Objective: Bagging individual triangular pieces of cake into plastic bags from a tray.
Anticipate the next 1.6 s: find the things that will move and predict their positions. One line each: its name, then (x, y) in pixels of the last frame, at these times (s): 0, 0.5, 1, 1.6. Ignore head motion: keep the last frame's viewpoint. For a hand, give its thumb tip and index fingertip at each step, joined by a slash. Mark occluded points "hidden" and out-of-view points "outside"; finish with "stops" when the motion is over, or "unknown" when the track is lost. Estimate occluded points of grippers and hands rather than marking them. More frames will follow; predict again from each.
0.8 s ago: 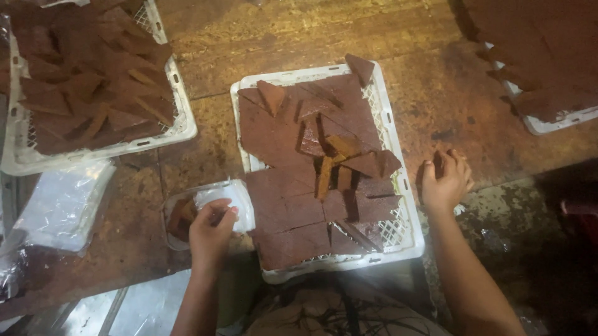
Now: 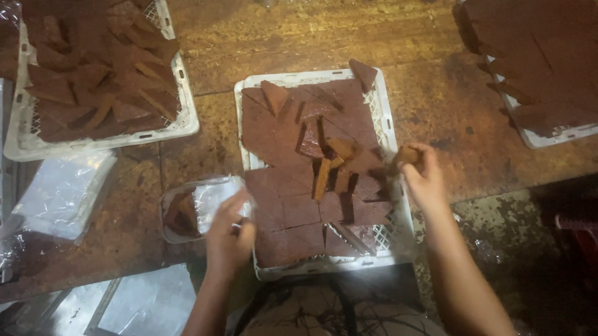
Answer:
small triangular brown cake piece: (407, 156) (314, 213) hidden hidden
triangular brown cake piece: (363, 162) (308, 164) (301, 172) (274, 194)
left hand: (245, 224)/(251, 196) (301, 223)/(311, 188) (246, 216)/(238, 201) (237, 224)/(248, 194)
right hand: (401, 168)/(405, 148) (318, 222)/(313, 205) (351, 161)/(355, 124) (289, 207)/(279, 199)

